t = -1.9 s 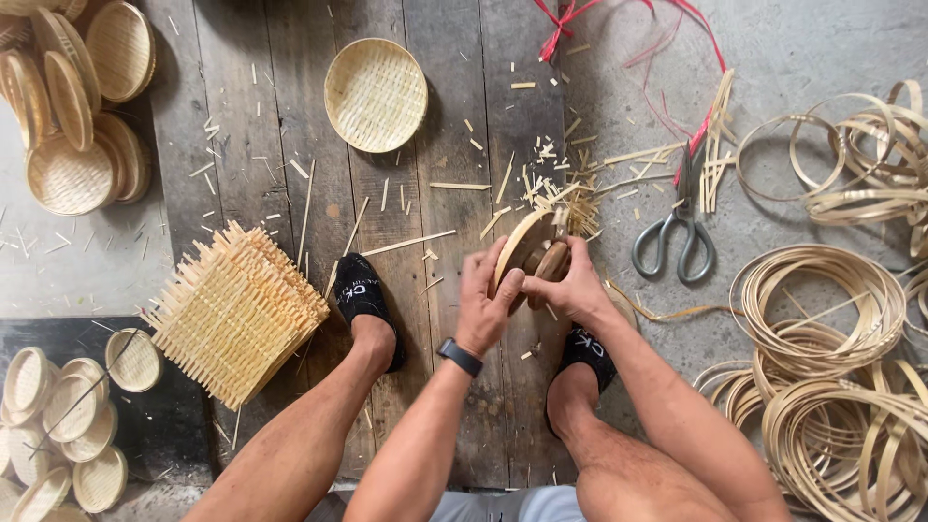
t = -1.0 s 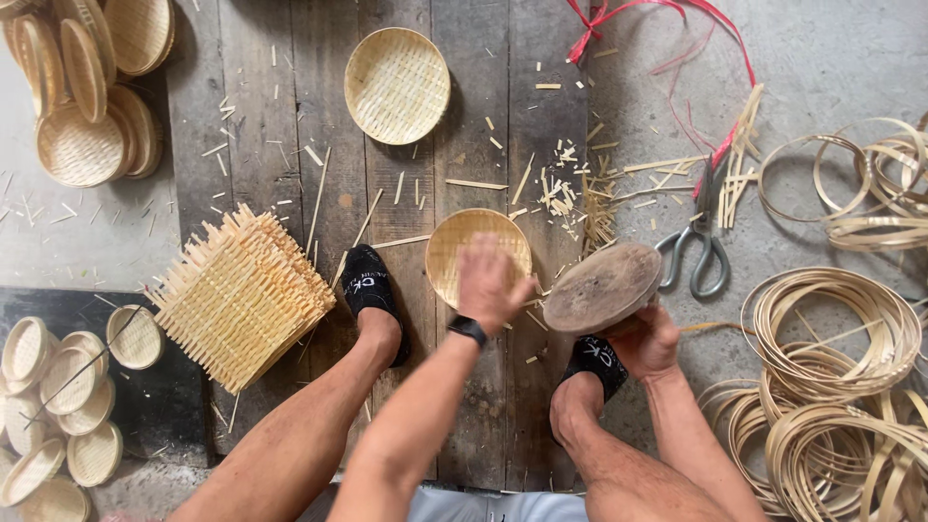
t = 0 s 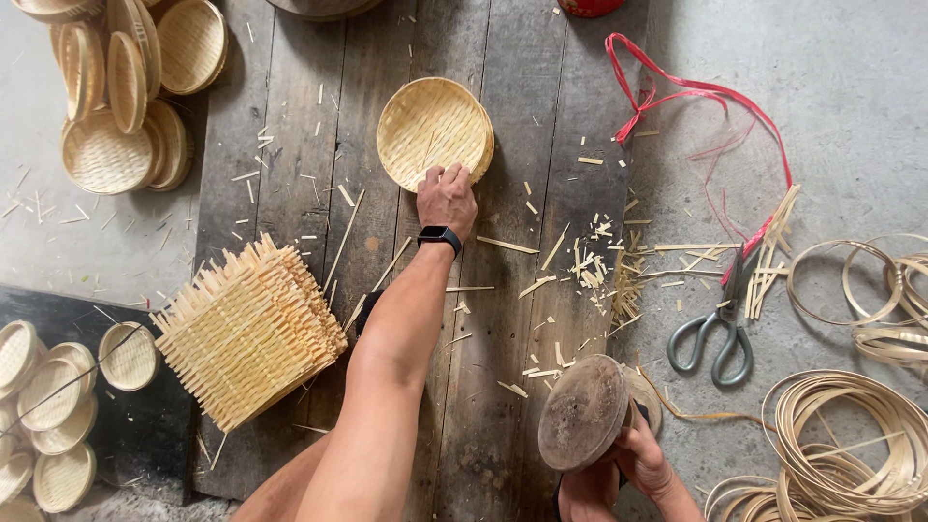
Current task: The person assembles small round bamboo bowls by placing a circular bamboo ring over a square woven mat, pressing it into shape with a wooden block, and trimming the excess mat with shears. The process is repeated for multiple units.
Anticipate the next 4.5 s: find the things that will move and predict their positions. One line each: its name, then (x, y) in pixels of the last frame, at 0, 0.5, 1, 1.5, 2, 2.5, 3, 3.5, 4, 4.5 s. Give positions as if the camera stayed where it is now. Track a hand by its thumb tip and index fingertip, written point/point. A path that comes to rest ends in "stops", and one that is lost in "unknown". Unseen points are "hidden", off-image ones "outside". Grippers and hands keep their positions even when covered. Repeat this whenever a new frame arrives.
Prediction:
round woven bamboo bowl: (434, 133) (439, 137) (397, 139) stops
round woven bamboo bowl: (441, 139) (441, 141) (399, 143) hidden hidden hidden hidden hidden hidden hidden
round wooden mold block: (584, 412) (587, 410) (590, 408) (553, 353) (536, 337) (534, 336) (534, 336) (534, 336) hidden hidden
woven bamboo mat: (249, 334) (249, 334) (249, 334) (249, 334) (249, 334) (249, 334) (250, 330) (243, 338) (531, 349) (535, 338)
thin bamboo strip: (464, 289) (464, 289) (464, 289) (439, 307) (453, 309) stops
left hand: (465, 182)/(467, 173) (463, 191)/(467, 184) (410, 199)/(416, 187) (521, 319)/(526, 311) (392, 323)/(384, 277) (301, 394)/(252, 315) (286, 370)/(280, 339) (295, 280)/(316, 268) (557, 433)/(579, 399) (482, 330)/(475, 322)
right hand: (622, 431)/(604, 387) (629, 422)/(603, 395) (632, 420)/(605, 398) (596, 360)/(567, 342) (576, 365)/(566, 367) (582, 373)/(569, 377) (589, 375)/(575, 373) (599, 372)/(580, 372) (588, 351)/(593, 338) (586, 346)/(595, 331)

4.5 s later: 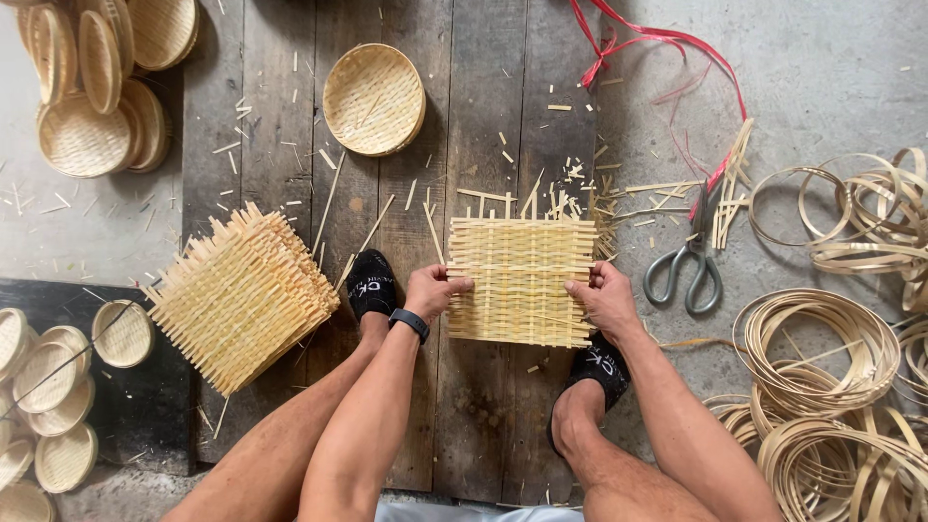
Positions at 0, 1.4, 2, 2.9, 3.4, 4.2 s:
thin bamboo ring: hidden hidden hidden (708, 406) (609, 482) (564, 281)
left hand: (469, 281)/(462, 275) (510, 337)/(504, 337) (500, 338)/(495, 333) (656, 332)/(658, 308) (540, 252)/(548, 344) (450, 243)/(462, 266)
right hand: (567, 284)/(575, 270) (568, 282)/(583, 267) (610, 280)/(630, 268) (735, 326)/(732, 318) (557, 388)/(566, 376) (701, 267)/(647, 274)

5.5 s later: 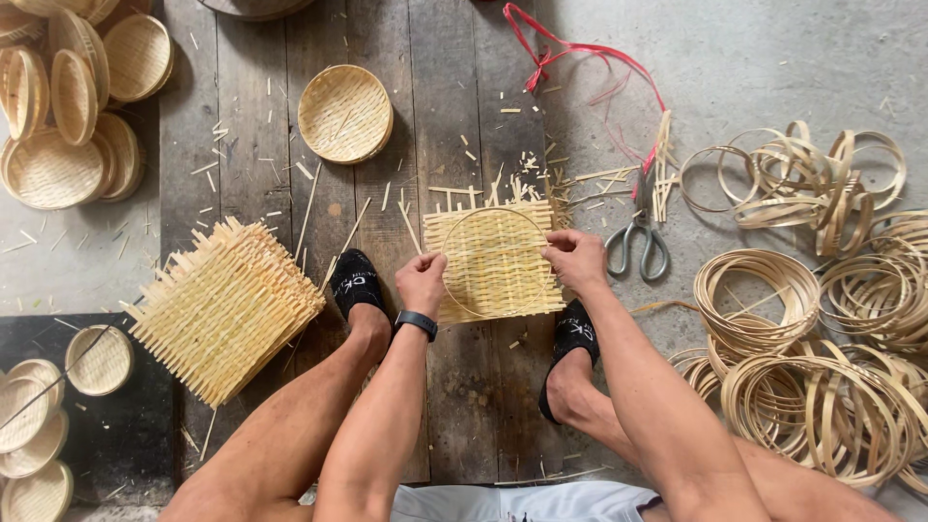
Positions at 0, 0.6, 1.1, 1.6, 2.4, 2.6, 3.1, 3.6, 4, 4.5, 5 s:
woven bamboo mat: (492, 261) (492, 261) (491, 258) (488, 260) (494, 257) (496, 255) (493, 252) (481, 239) (486, 245) (480, 253) (487, 259)
left hand: (442, 253)/(441, 253) (442, 261)/(435, 259) (440, 262)/(435, 262) (441, 264)/(437, 262) (484, 223)/(485, 217) (484, 219)/(485, 218) (481, 218)/(480, 216) (478, 216)/(481, 219) (477, 217)/(475, 226) (442, 254)/(440, 256) (460, 240)/(434, 218)
right hand: (542, 250)/(548, 238) (538, 250)/(541, 240) (539, 255)/(542, 248) (539, 257)/(545, 249) (491, 314)/(491, 333) (491, 314)/(497, 331) (486, 317)/(491, 322) (488, 214)/(491, 203) (492, 205)/(495, 207) (443, 224)/(466, 227) (549, 164)/(555, 170)

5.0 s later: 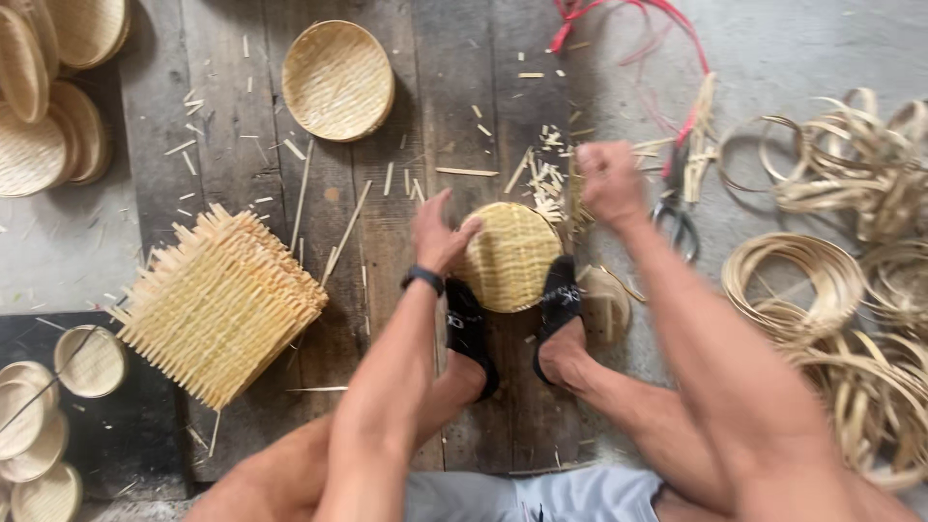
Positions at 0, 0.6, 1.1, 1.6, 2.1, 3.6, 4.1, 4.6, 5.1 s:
woven bamboo mat: (508, 257) (519, 256) (521, 247) (517, 257) (535, 252) (528, 251) (527, 253) (524, 256) (518, 258)
thin bamboo ring: (508, 257) (517, 255) (520, 247) (514, 253) (533, 250) (530, 254) (527, 254) (529, 257) (523, 263)
gray metal shears: (671, 203) (671, 203) (669, 208) (659, 247) (595, 240) (596, 233) (586, 230) (584, 230) (570, 234)
left hand: (473, 226)/(444, 203) (496, 307)/(508, 292) (550, 272)/(540, 216) (527, 296)/(539, 227) (552, 283)/(541, 219) (541, 288)/(541, 225) (529, 293)/(547, 232) (541, 289)/(535, 222) (516, 303)/(546, 240)
right hand: (579, 148)/(586, 153) (662, 257)/(672, 247) (653, 256)/(682, 235) (636, 287)/(657, 275) (610, 257)/(626, 243) (621, 239)/(629, 232) (611, 242)/(623, 232) (607, 243)/(623, 231) (605, 239)/(614, 232)

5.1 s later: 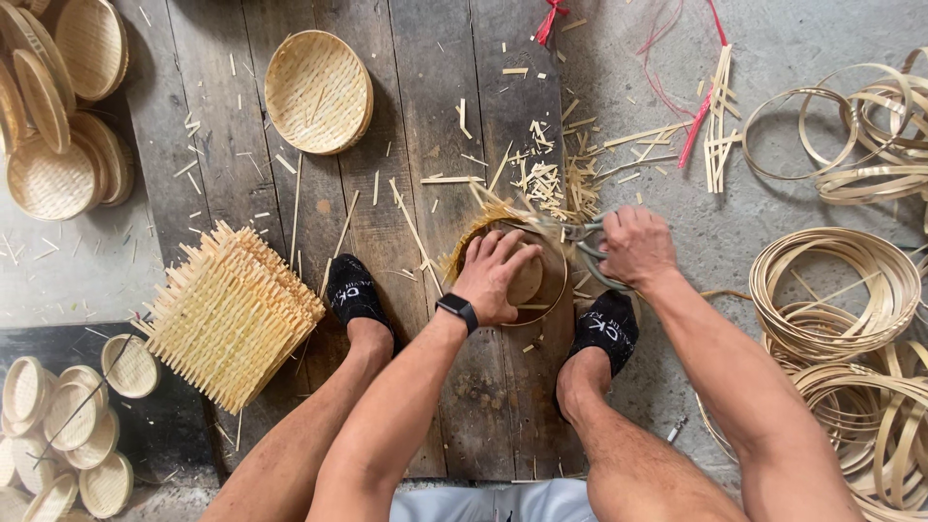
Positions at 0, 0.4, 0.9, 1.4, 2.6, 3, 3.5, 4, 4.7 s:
gray metal shears: (568, 236) (575, 234) (570, 231) (576, 231) (591, 234) (672, 191) stops
left hand: (507, 313)/(537, 247) (539, 302)/(537, 236) (520, 309)/(548, 250) (538, 301)/(540, 233) (530, 314)/(556, 258) (553, 280)/(512, 226) (525, 234)/(512, 221) (532, 233)/(520, 222) (482, 261)/(476, 253)
right hand: (608, 240)/(617, 232) (608, 252)/(622, 235) (603, 247)/(620, 235) (605, 250)/(622, 231) (624, 234)/(636, 235) (649, 240)/(694, 212) (633, 173)/(630, 179) (568, 253)/(572, 252) (574, 275)/(576, 273)

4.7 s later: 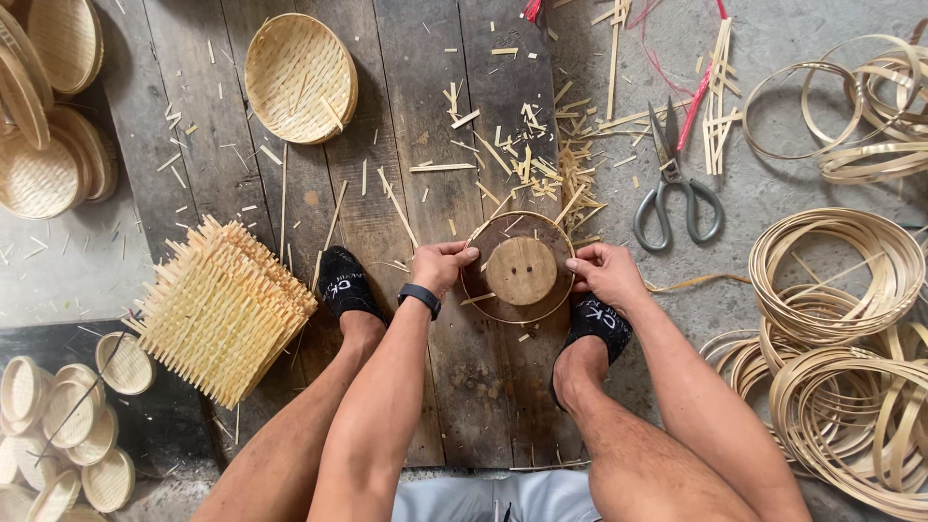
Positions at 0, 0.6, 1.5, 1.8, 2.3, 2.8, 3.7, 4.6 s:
round wooden mold block: (519, 268) (524, 259) (523, 254) (525, 265) (543, 257) (588, 276) stops
woven bamboo mat: hidden hidden hidden (508, 263) (494, 246) (458, 238) (472, 221) (472, 221)
thin bamboo ring: (518, 267) (523, 259) (523, 254) (511, 265) (494, 246) (458, 238) (472, 221) (472, 221)
left hand: (476, 250)/(470, 243) (492, 289)/(495, 287) (507, 299)/(493, 282) (485, 281)/(474, 245) (453, 231)/(467, 229) (484, 223)/(459, 202) (432, 243)/(414, 239) (398, 258)/(357, 230)
right hand: (570, 263)/(572, 260) (571, 280)/(565, 280) (566, 282)/(564, 262) (533, 297)/(566, 225) (579, 244)/(540, 248) (639, 276)/(593, 255) (626, 281)/(582, 263) (631, 276)/(585, 263)

